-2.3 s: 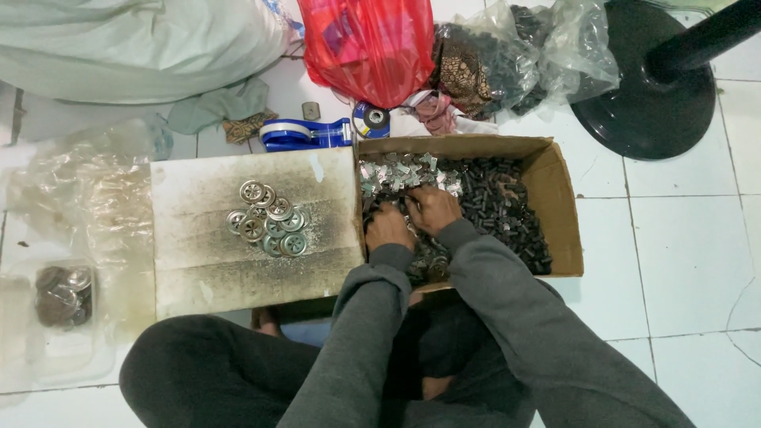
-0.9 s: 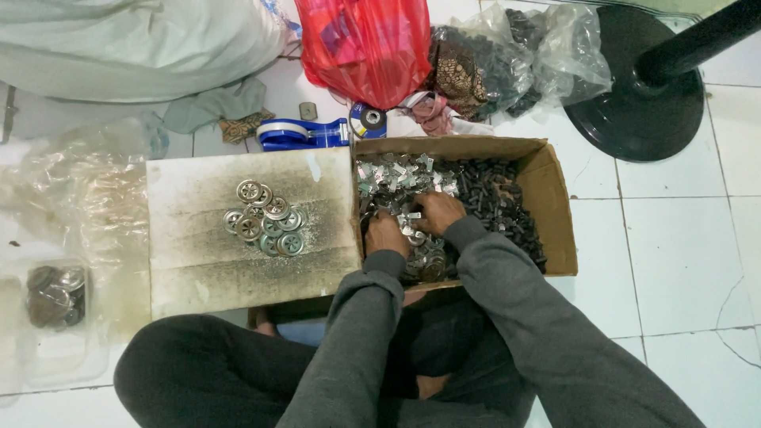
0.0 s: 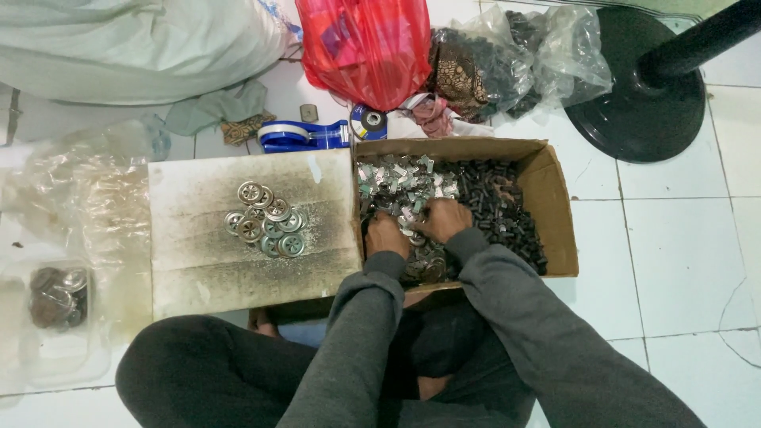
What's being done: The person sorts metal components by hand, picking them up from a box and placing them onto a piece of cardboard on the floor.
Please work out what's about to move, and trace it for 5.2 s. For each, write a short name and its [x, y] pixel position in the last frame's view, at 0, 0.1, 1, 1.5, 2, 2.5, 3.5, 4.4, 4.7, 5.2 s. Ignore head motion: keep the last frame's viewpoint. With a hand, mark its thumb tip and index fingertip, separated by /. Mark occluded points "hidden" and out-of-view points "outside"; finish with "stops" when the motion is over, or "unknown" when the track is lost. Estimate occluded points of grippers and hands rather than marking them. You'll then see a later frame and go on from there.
bunch of tarnished round metal discs: hidden [417, 216] [396, 214] [284, 214] [284, 200] stops
left hand: [399, 235]/[386, 223] [398, 234]/[384, 223] [384, 208]/[373, 198] [265, 224]/[257, 214] [248, 222]/[245, 212] [395, 231]/[398, 221] [394, 221]/[390, 222] [405, 210]/[394, 210] [391, 228]/[384, 220] [388, 230]/[384, 236]
right hand: [414, 226]/[427, 213] [411, 222]/[419, 212] [387, 196]/[383, 188] [298, 221]/[276, 188] [321, 213]/[297, 187] [439, 218]/[433, 206] [430, 243]/[424, 222] [436, 182]/[444, 182] [442, 200]/[441, 195] [441, 211]/[435, 202]

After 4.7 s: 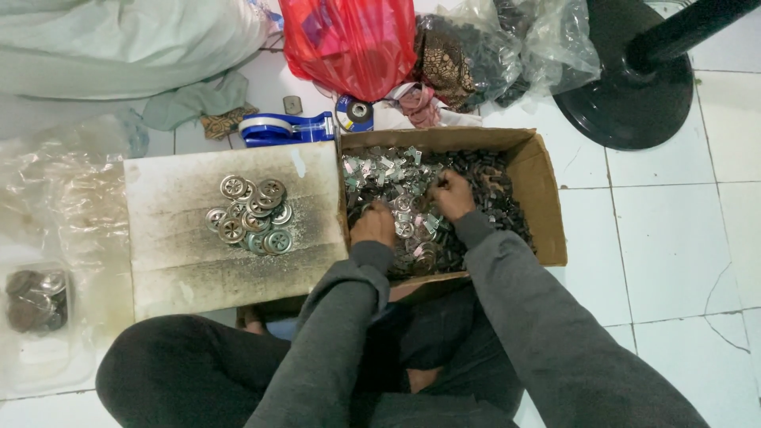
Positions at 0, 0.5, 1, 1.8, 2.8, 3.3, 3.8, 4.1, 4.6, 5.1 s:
bunch of silver round metal discs: hidden hidden hidden [379, 192] [328, 218] [240, 220] [216, 220] [204, 241] stops
bunch of silver round metal discs: hidden hidden hidden [388, 214] [356, 210] [279, 221] [278, 234] [293, 237] stops
left hand: [381, 220]/[374, 212] [378, 222]/[374, 229] [379, 199]/[375, 201] [384, 184]/[388, 188] [343, 216]/[343, 200] [252, 221]/[239, 211] [248, 233]/[219, 208] [260, 217]/[242, 199] [385, 236]/[377, 232] [377, 222]/[371, 227]
right hand: [432, 191]/[432, 186] [432, 201]/[425, 193] [405, 207]/[405, 209] [377, 212]/[382, 228] [355, 209]/[351, 199] [275, 217]/[279, 206] [293, 257]/[269, 200] [360, 191]/[362, 176] [384, 219]/[378, 197] [417, 194]/[419, 185]

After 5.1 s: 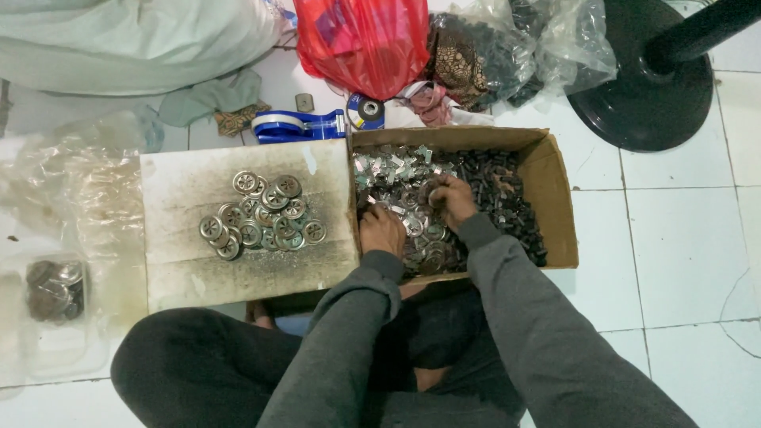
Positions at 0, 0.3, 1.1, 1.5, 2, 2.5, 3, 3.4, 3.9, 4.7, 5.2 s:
bunch of slotted metal discs: hidden hidden hidden hidden hidden hidden hidden [382, 207] [316, 215] [210, 229] [210, 229]
left hand: [389, 221]/[382, 226] [385, 216]/[380, 218] [386, 212]/[383, 216] [381, 190]/[381, 188] [391, 217]/[386, 206] [386, 222]/[383, 226] [393, 195]/[390, 195] [385, 202]/[383, 198] [251, 201]/[240, 197] [320, 196]/[305, 173] [402, 225]/[395, 228]
right hand: [428, 193]/[430, 185] [419, 196]/[424, 190] [422, 188]/[418, 188] [403, 216]/[398, 204] [425, 214]/[420, 207] [416, 229]/[425, 221] [423, 222]/[436, 215] [435, 189]/[434, 196] [306, 211]/[295, 195] [368, 182]/[367, 169] [416, 214]/[424, 210]

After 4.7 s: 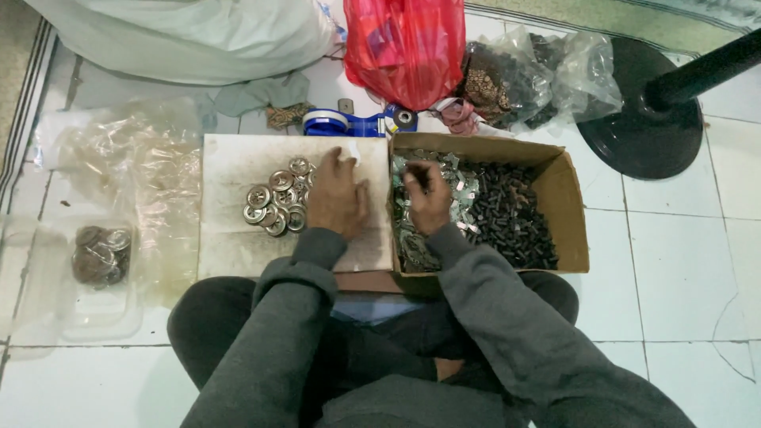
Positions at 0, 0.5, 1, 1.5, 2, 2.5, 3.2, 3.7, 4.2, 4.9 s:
handful of shiny round metal discs: hidden hidden hidden hidden hidden hidden hidden [446, 200] [447, 191] [438, 175]
left hand: [365, 182]/[355, 160] [428, 222]/[420, 225] [426, 223]/[415, 215] [414, 191]/[415, 188] [412, 197]/[411, 199] [410, 208]/[405, 213] [419, 190]/[417, 193] [418, 185]/[419, 189] [443, 190]/[435, 184] [442, 173]/[436, 178]
right hand: [408, 175]/[407, 163] [439, 215]/[445, 213] [433, 200]/[444, 195] [434, 206]/[427, 199] [446, 199]/[441, 199] [431, 214]/[437, 215] [450, 196]/[451, 197] [455, 200]/[455, 197] [454, 196]/[444, 187] [444, 209]/[435, 201]

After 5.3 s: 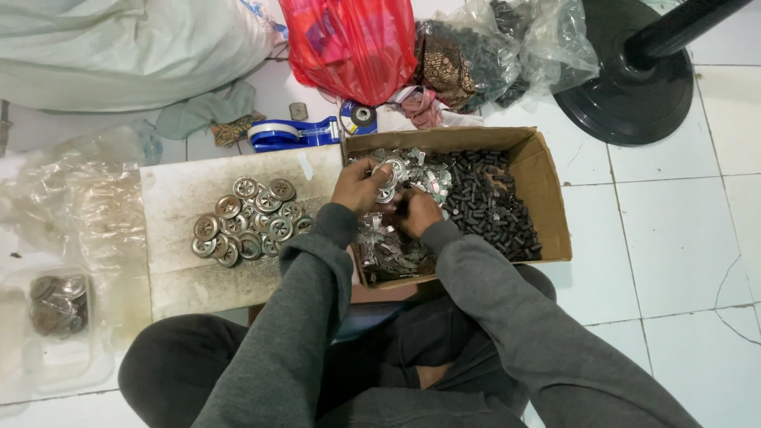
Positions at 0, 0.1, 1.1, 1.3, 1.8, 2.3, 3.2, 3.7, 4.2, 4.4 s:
handful of shiny round metal discs: [386, 178] [385, 180] [409, 190] [404, 190] [337, 189] [261, 206] [263, 214] stops
left hand: [389, 165]/[390, 176] [389, 168]/[390, 173] [411, 209]/[382, 165] [402, 194]/[394, 174] [325, 195]/[315, 178] [249, 211]/[242, 201] [323, 209]/[323, 196] [408, 232]/[407, 231] [399, 230]/[397, 234] [401, 230]/[398, 231]
right hand: [398, 218]/[401, 200] [407, 206]/[406, 202] [413, 182]/[411, 185] [412, 181]/[405, 182] [344, 166]/[337, 167] [251, 229]/[247, 202] [391, 167]/[390, 155] [444, 243]/[442, 236] [428, 264]/[426, 238] [426, 267]/[427, 249]

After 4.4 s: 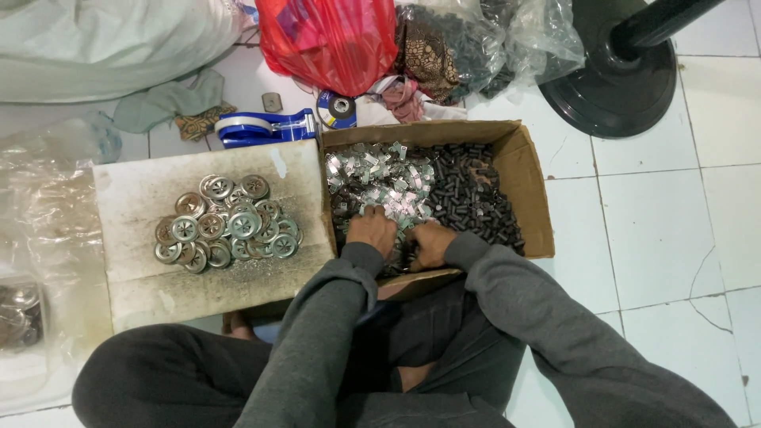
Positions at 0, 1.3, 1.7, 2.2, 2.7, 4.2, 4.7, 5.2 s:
handful of silver round metal discs: hidden [393, 212] [390, 235] [390, 239] [387, 236] [226, 205] [203, 215] [203, 215]
left hand: [383, 232]/[380, 232] [391, 220]/[385, 191] [375, 243]/[382, 212] [370, 249]/[373, 212] [363, 225]/[370, 207] [190, 223]/[192, 201] [274, 202]/[274, 187] [390, 233]/[393, 224]
right hand: [409, 269]/[410, 249] [404, 217]/[400, 197] [391, 243]/[384, 226] [381, 244]/[384, 237] [392, 238]/[387, 230] [218, 213]/[223, 195] [362, 164]/[369, 155] [441, 199]/[441, 192]

